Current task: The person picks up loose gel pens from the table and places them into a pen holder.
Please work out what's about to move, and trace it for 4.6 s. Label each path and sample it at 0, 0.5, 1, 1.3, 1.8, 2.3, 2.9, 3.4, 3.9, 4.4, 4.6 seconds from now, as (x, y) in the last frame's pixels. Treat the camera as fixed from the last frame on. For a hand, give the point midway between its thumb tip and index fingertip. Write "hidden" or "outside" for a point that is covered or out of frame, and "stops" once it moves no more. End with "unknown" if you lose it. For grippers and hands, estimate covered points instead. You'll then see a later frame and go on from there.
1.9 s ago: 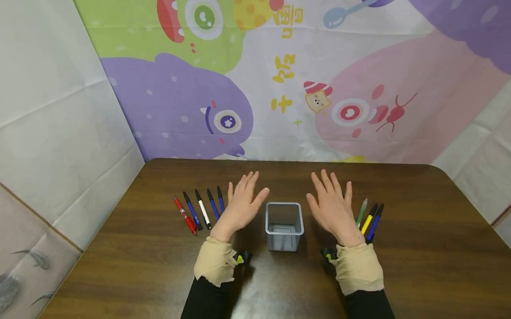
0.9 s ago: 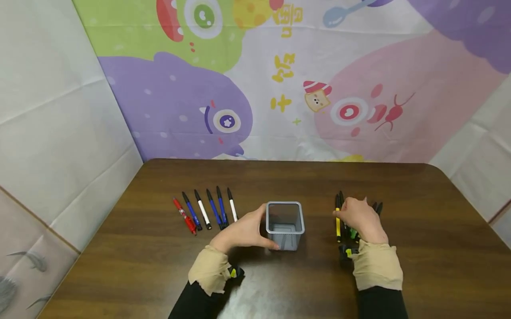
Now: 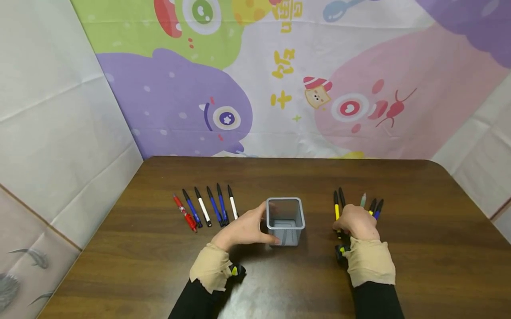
yellow and black gel pen: (337, 214) (335, 207) (337, 197) (337, 193) (333, 188) (337, 179) (336, 178) (333, 175) (326, 176) (313, 183) (306, 191)
right hand: (333, 225) (337, 218) (338, 201) (339, 193) (333, 183) (333, 174) (342, 163) (341, 159) (336, 159) (318, 164) (308, 170)

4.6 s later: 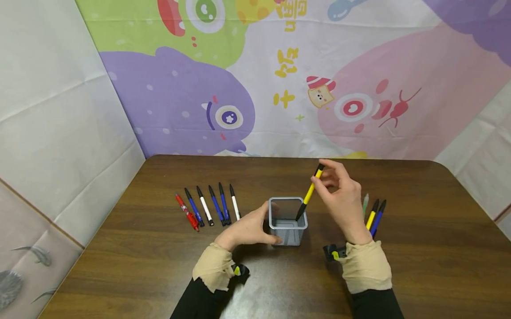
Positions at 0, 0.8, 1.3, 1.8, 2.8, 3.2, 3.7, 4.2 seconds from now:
yellow and black gel pen: (311, 191) (301, 207) (300, 211) stops
right hand: (311, 170) (297, 184) (294, 188) stops

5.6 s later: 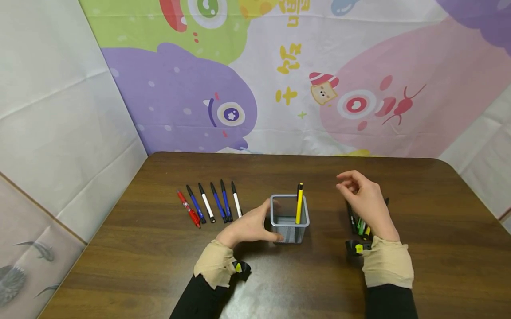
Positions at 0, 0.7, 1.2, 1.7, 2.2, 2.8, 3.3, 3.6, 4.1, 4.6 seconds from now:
right hand: (330, 180) (341, 189) (343, 197) (343, 204) (344, 208) (342, 212) (343, 218) stops

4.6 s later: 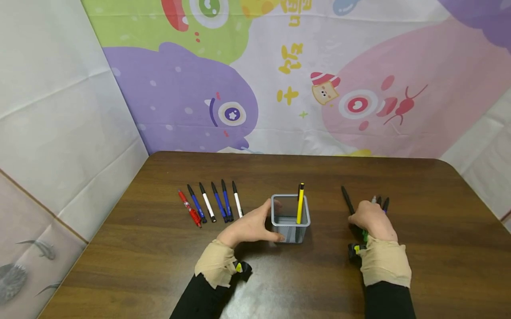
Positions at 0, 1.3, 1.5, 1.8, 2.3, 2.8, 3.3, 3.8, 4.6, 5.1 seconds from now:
black gel pen: (351, 208) (356, 201) (357, 200) (357, 198) (357, 193) (357, 188) stops
right hand: (348, 218) (354, 207) (354, 206) (355, 201) (357, 194) (358, 186) (356, 180) (358, 177) (363, 170) (364, 165)

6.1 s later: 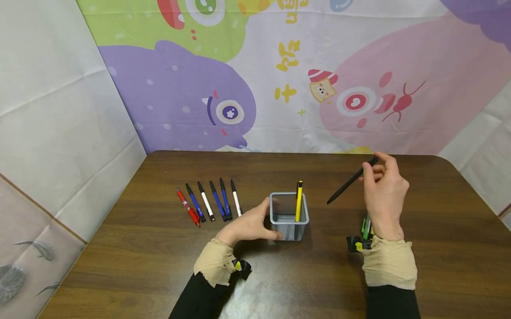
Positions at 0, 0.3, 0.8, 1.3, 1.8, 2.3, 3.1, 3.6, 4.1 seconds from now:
black gel pen: (354, 179) (353, 177) (351, 176) (345, 174) (336, 175) (325, 181) (311, 191) (304, 200) (300, 204)
right hand: (363, 157) (363, 155) (362, 153) (357, 153) (346, 154) (331, 158) (311, 167) (301, 172) (296, 175)

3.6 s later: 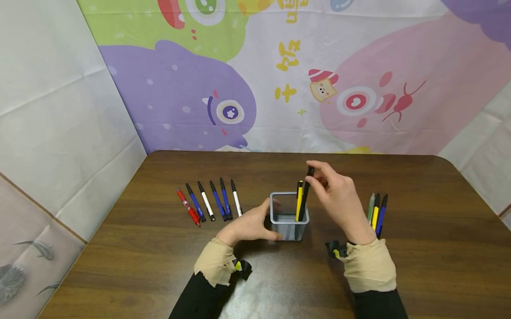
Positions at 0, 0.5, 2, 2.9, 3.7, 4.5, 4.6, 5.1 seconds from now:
black gel pen: (304, 199) (300, 203) (293, 209) stops
right hand: (302, 171) (296, 175) (286, 186) (287, 186) (289, 186) (291, 183) (292, 181) (308, 175)

